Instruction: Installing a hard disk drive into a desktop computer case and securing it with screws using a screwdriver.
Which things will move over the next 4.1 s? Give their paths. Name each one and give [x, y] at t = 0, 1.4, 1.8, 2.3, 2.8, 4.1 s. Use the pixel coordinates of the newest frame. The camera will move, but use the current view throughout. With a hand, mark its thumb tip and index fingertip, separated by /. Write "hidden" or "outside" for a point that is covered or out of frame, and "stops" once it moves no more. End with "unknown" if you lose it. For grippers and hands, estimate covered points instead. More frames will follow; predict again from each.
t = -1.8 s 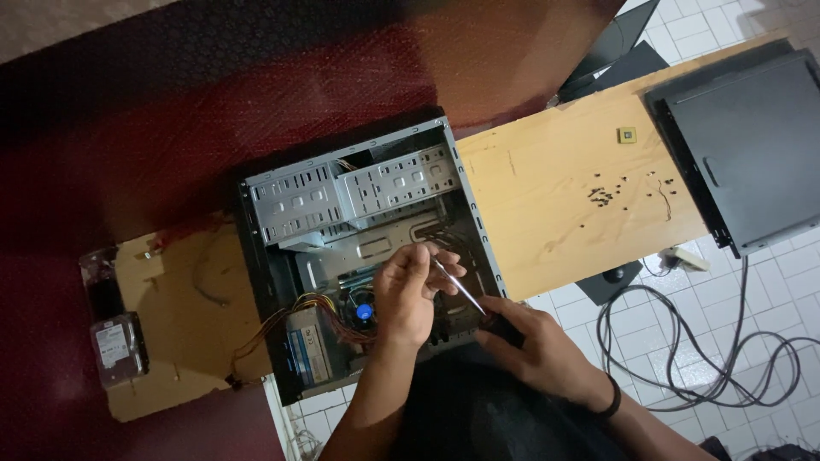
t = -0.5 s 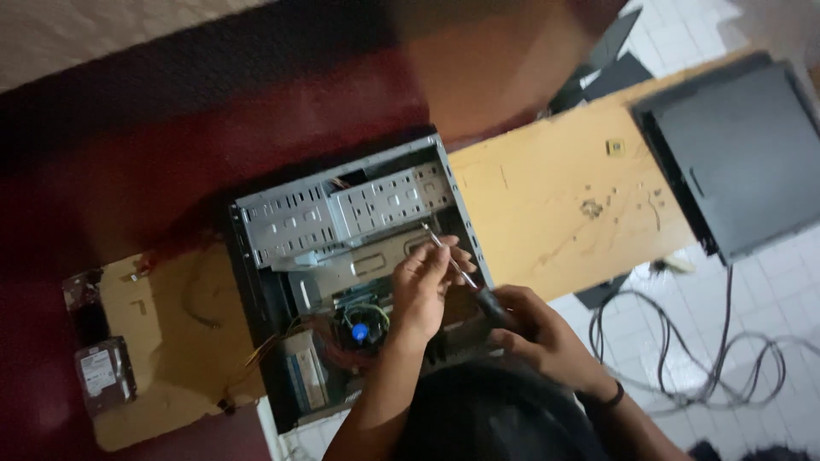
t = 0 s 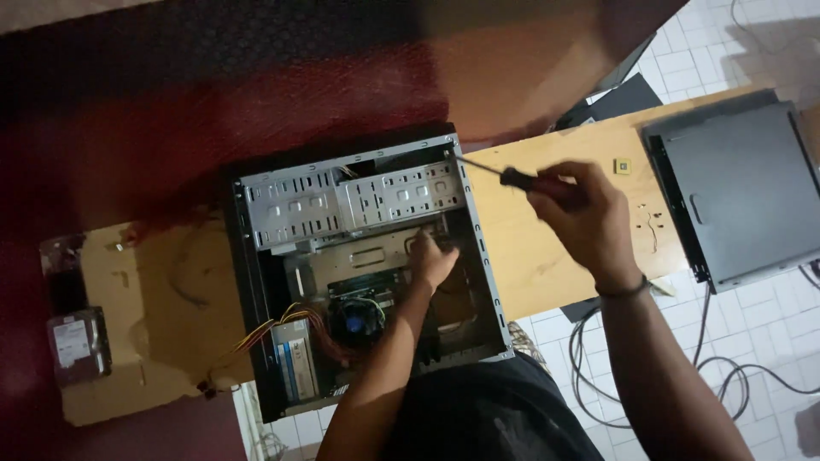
black-handled screwdriver: [512, 178] [480, 140] [480, 137] [480, 134] [472, 137] [455, 129]
right hand: [518, 195]/[540, 169] [487, 134]/[498, 117] [489, 132]/[499, 116] [493, 134]/[500, 113] [483, 134]/[489, 115] [450, 121]/[452, 105]

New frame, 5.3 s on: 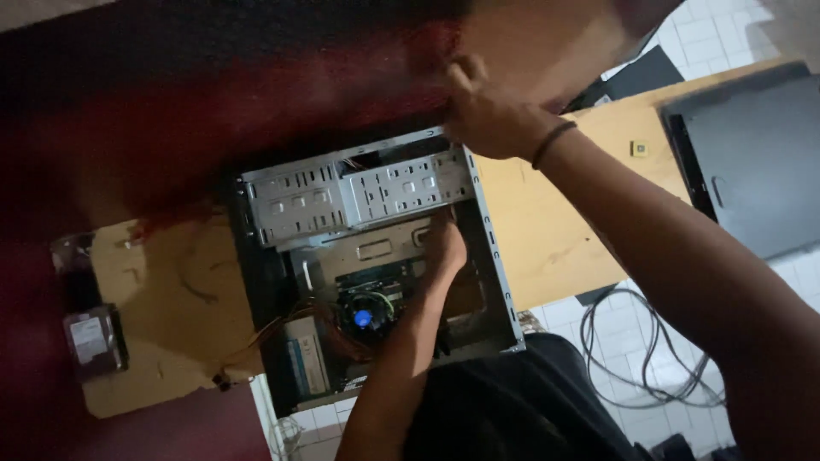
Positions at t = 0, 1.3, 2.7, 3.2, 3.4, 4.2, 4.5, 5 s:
black-handled screwdriver: [452, 125] [447, 123] [479, 141] [670, 327] [624, 388] [658, 373] [642, 308] hidden
left hand: [444, 227]/[443, 215] [292, 274]/[274, 269] [271, 267]/[237, 274] [460, 222]/[434, 205] [464, 224]/[440, 203] [453, 233]/[445, 223] [453, 232]/[430, 216] [479, 204]/[444, 210]
right hand: [433, 118]/[436, 72] [434, 124]/[445, 78] [469, 129]/[499, 110] [682, 320]/[687, 331] [637, 378]/[635, 392] [676, 355]/[683, 355] [648, 263]/[646, 262] [640, 202]/[637, 202]

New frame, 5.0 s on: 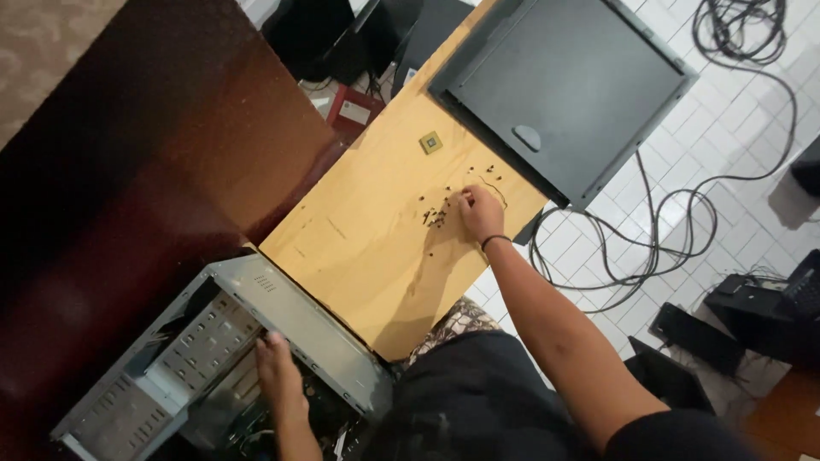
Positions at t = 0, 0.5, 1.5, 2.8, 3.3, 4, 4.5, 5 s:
small screw: hidden hidden [495, 186] outside outside outside outside [343, 433]
left hand: [269, 337]/[258, 343] [299, 314]/[263, 336] [289, 330]/[255, 339] [286, 448]/[299, 447] outside outside outside [352, 405]/[350, 414]
right hand: [461, 197]/[463, 194] [459, 192]/[459, 195] [497, 191]/[495, 189] outside outside outside outside outside

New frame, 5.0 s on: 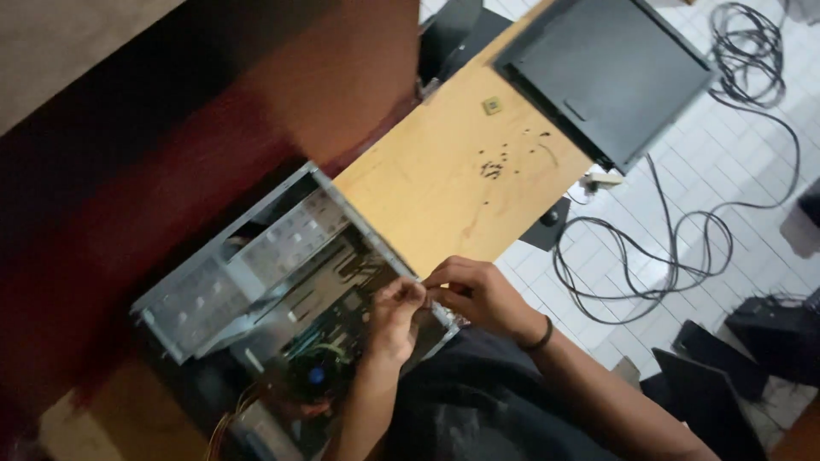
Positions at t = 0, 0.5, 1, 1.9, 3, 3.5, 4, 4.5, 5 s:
black-handled screwdriver: [456, 291] [538, 258] [533, 242] [524, 212] hidden [528, 185] [539, 187] [533, 195] hidden
small screw: [427, 289] [513, 206] hidden hidden hidden hidden hidden hidden hidden
left hand: [425, 286]/[421, 296] [411, 256]/[417, 265] [390, 242]/[398, 250] [396, 232]/[401, 243] stops
right hand: [426, 294]/[419, 284] [509, 207]/[512, 204] [499, 171]/[493, 174] [510, 171]/[503, 174] [490, 173]/[487, 178] [517, 143]/[521, 151] [515, 153]/[525, 159] [518, 157]/[514, 159] [501, 162]/[499, 168]

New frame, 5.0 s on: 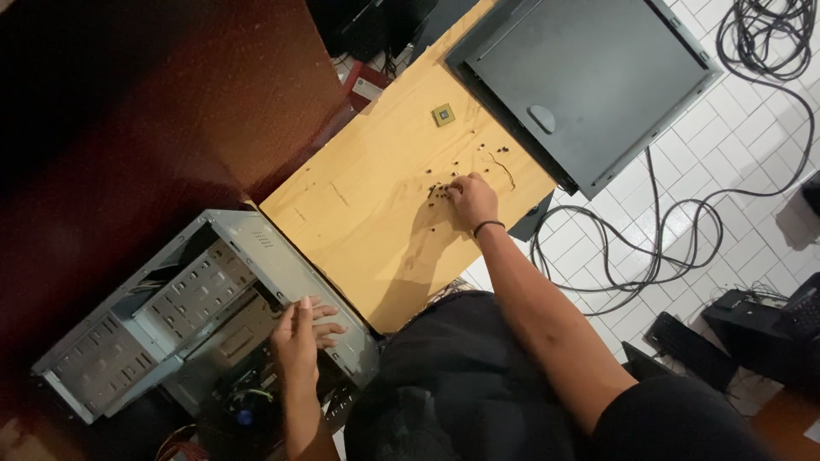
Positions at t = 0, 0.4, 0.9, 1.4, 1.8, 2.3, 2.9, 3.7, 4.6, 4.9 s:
black-handled screwdriver: hidden hidden hidden [341, 356] outside outside outside outside [255, 404] [247, 377]
small screw: hidden [441, 192] [411, 214] [307, 361] outside [194, 444] [178, 457] [133, 455] [218, 366] [178, 384]
left hand: [305, 301]/[320, 300] [304, 301]/[320, 302] [322, 304]/[337, 303] [307, 341]/[330, 345] [256, 444]/[272, 433] [182, 450]/[198, 447] outside/[174, 450] [117, 458]/[137, 448] [199, 366]/[218, 356] [213, 338]/[246, 317]
right hand: [451, 185]/[450, 189] [446, 192]/[444, 195] [417, 218]/[412, 219] [310, 368]/[307, 361] outside outside outside outside [287, 415]/[295, 394] [271, 382]/[283, 365]

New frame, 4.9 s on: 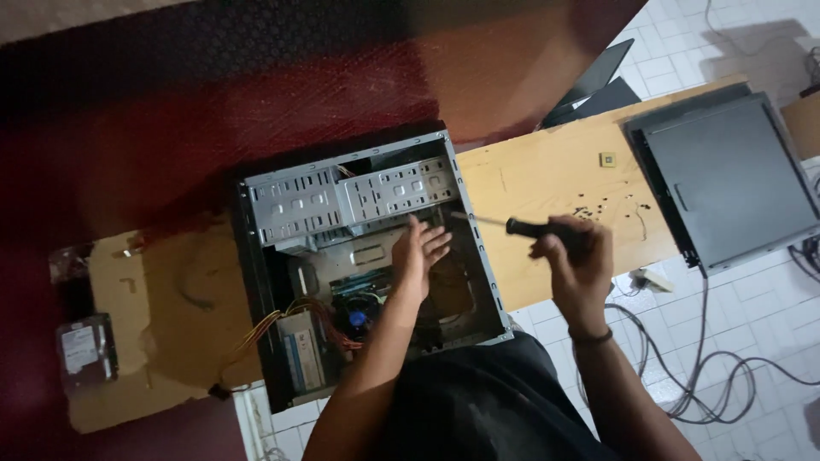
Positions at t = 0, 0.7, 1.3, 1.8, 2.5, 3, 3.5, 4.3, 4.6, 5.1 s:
black-handled screwdriver: [520, 228] [489, 179] [475, 175] [463, 176] [470, 163] [474, 159] [472, 166] [464, 166] [466, 160] [468, 160]
small screw: [452, 214] [451, 189] [439, 193] hidden hidden hidden hidden hidden hidden hidden
left hand: [418, 220]/[428, 225] [489, 233]/[442, 214] [483, 237]/[442, 213] [486, 238]/[438, 213] [479, 234]/[443, 214] [476, 235]/[441, 214] [481, 233]/[438, 217] stops
right hand: [548, 236]/[568, 225] [505, 174]/[514, 155] [484, 169]/[492, 151] [462, 172]/[468, 151] [469, 153]/[475, 125] [474, 156]/[480, 125] [469, 163]/[471, 129] [449, 163]/[469, 139] [458, 147]/[466, 116] [463, 138]/[479, 126]

